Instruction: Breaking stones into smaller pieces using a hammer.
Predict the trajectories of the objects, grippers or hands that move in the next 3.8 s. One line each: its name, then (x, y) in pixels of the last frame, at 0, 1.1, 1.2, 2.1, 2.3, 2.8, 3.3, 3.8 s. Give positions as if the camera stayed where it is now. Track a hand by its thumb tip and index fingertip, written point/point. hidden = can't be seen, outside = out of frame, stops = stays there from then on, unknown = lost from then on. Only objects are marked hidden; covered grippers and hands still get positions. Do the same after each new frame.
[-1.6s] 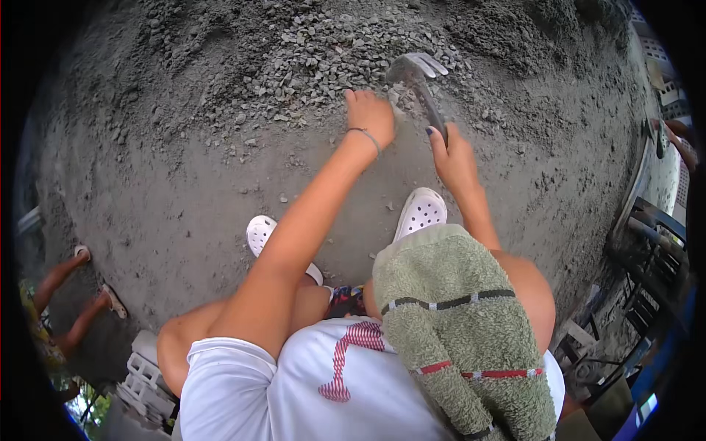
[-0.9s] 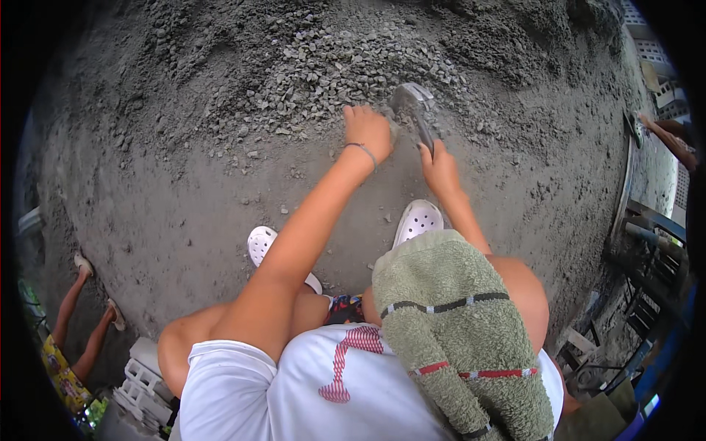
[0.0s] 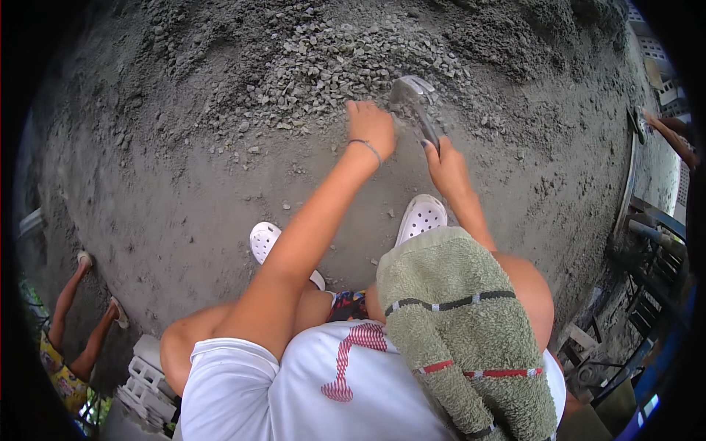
metal claw hammer: (422, 115) (419, 121) (418, 111) (456, 163) (421, 112) (424, 47) (500, 115) (449, 120)
fist-sized grey stone: (396, 123) (396, 123) (393, 125) (378, 144) (384, 146) (388, 134) (414, 105) (418, 109)
left hand: (385, 128)/(376, 121) (389, 141)/(375, 120) (383, 142)/(370, 122) (380, 158)/(361, 128) (384, 160)/(365, 131) (390, 153)/(373, 122) (418, 124)/(400, 84) (418, 124)/(399, 86)
right hand: (424, 149)/(436, 151) (425, 149)/(438, 151) (423, 144)/(435, 146) (460, 173)/(461, 190) (425, 118)/(428, 134) (434, 76)/(445, 80) (487, 144)/(487, 146) (446, 143)/(453, 139)

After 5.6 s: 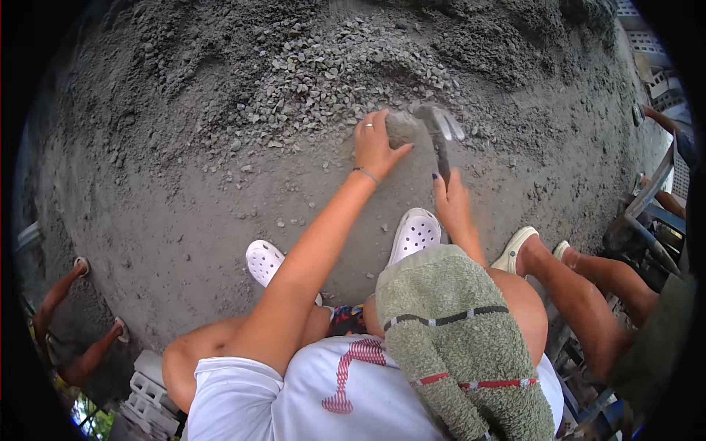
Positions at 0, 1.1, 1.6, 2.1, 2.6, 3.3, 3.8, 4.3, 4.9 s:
metal claw hammer: (440, 148) (451, 133) (465, 134) (466, 126) (485, 128) (420, 141) (418, 143) (418, 144) (432, 140)
right hand: (441, 173)/(446, 175) (444, 162)/(447, 162) (452, 162)/(457, 159) (448, 157)/(448, 157) (462, 155)/(461, 157) (425, 158)/(430, 164) (420, 166)/(425, 172) (419, 163)/(427, 169) (432, 159)/(436, 167)

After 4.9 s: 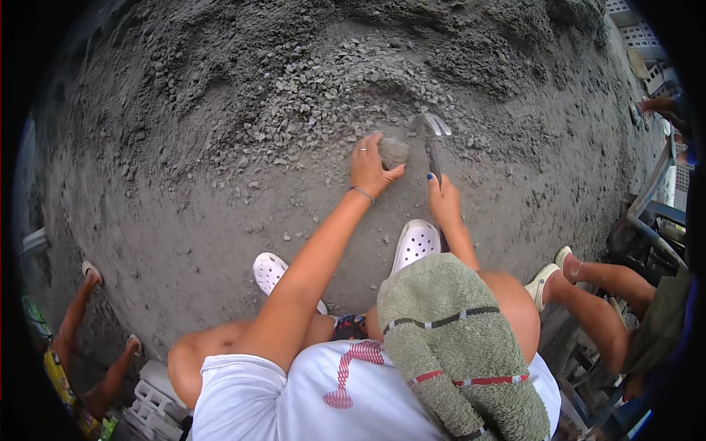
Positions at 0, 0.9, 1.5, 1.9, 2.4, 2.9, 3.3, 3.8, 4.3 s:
metal claw hammer: (432, 154) (426, 165) (441, 162) (441, 163) (441, 169) (446, 166) (462, 170) (446, 166) (442, 165)
fist-sized grey stone: (393, 152) (374, 169) (401, 148) (398, 149) (407, 152) (412, 148) (410, 154) (404, 141) (403, 135)
left hand: (402, 162)/(379, 132) (382, 181)/(363, 150) (390, 143)/(390, 142) (385, 133)/(385, 150) (397, 146)/(378, 151) (413, 162)/(401, 130) (407, 170)/(405, 142) (400, 164)/(382, 121) (392, 160)/(396, 132)
right hand: (433, 173)/(437, 180) (425, 185)/(431, 195) (436, 185)/(438, 191) (435, 185)/(438, 194) (434, 192)/(438, 200) (439, 190)/(442, 195) (452, 188)/(455, 196) (438, 192)/(442, 196) (435, 191)/(438, 195)

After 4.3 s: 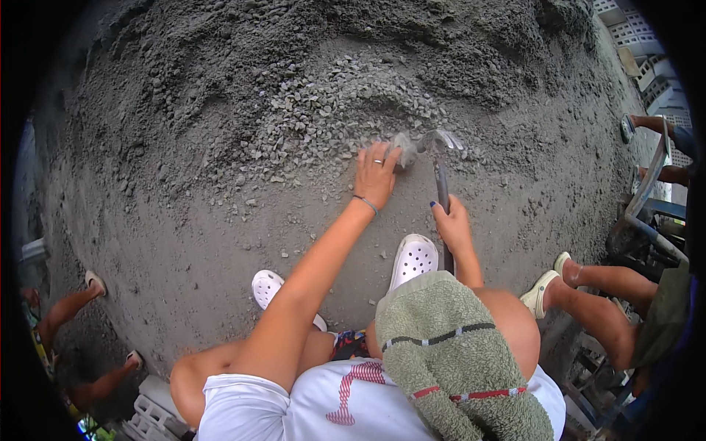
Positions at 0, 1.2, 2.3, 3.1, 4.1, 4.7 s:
metal claw hammer: (441, 179) (577, 184) (557, 159) (438, 168) (478, 189) (495, 153)
right hand: (434, 205)/(438, 209) (541, 202)/(521, 185) (524, 181)/(503, 176) (438, 185)/(439, 194) (459, 206)/(460, 208) (479, 194)/(482, 184)

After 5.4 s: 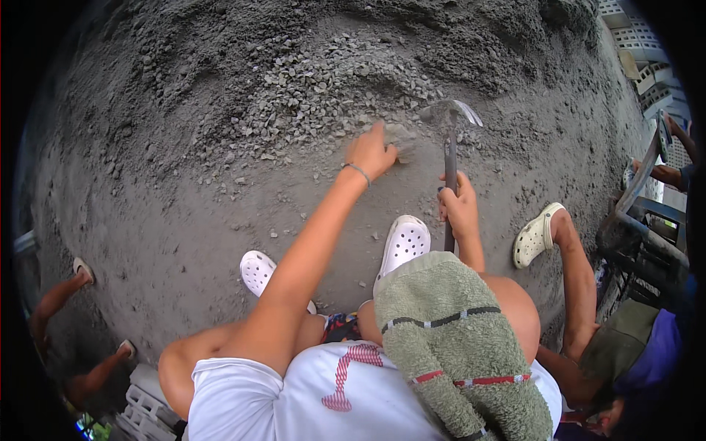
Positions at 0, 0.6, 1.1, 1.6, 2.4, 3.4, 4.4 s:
metal claw hammer: (450, 157) (499, 135) (441, 148) (427, 151) (540, 125) (423, 147) (419, 141)
fist-sized grey stone: (398, 141) (387, 133) (393, 139) (396, 139) (391, 140) (382, 171) (375, 166)
left hand: (392, 148)/(376, 121) (393, 145)/(371, 118) (396, 159)/(376, 127) (397, 155)/(378, 123) (395, 159)/(374, 128) (375, 162)/(364, 138) (373, 146)/(358, 132)
right hand: (443, 191)/(442, 179) (486, 175)/(478, 169) (439, 173)/(439, 176) (426, 174)/(429, 179) (513, 151)/(501, 159) (424, 170)/(423, 180) (423, 157)/(425, 168)

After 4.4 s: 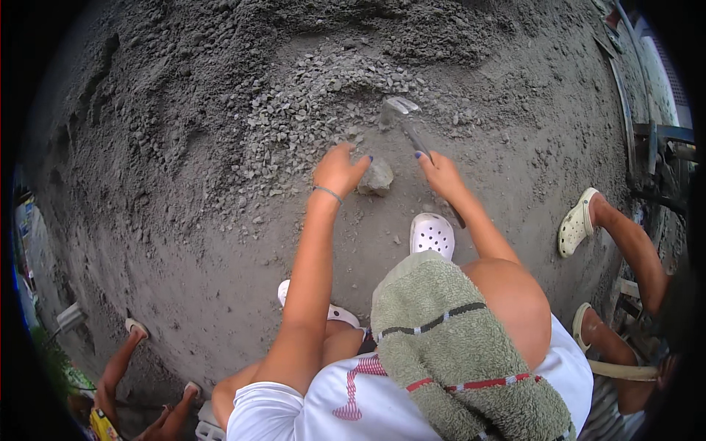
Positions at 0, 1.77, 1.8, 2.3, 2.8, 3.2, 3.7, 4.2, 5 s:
metal claw hammer: (413, 135) (502, 227) (505, 238) (444, 183) (447, 141) (446, 138) (403, 131) (382, 140) (436, 134)
fist-sized grey stone: (375, 176) (375, 176) (375, 176) (375, 176) (375, 176) (375, 176) (375, 176) (375, 176) (375, 145)
small grey stone fragment: hidden (478, 204) (487, 213) (403, 165) hidden hidden hidden hidden hidden
left hand: (366, 155)/(350, 144) (347, 154)/(340, 145) (348, 155)/(341, 145) (361, 151)/(353, 141) (341, 154)/(334, 147) (343, 160)/(346, 149) (336, 170)/(337, 162) (336, 180)/(332, 173) (372, 140)/(368, 147)
right hand: (420, 151)/(427, 160) (505, 242)/(506, 260) (508, 254)/(508, 273) (452, 190)/(457, 212) (446, 163)/(450, 169) (444, 162)/(448, 173) (411, 153)/(414, 161) (395, 157)/(409, 162) (438, 167)/(444, 170)

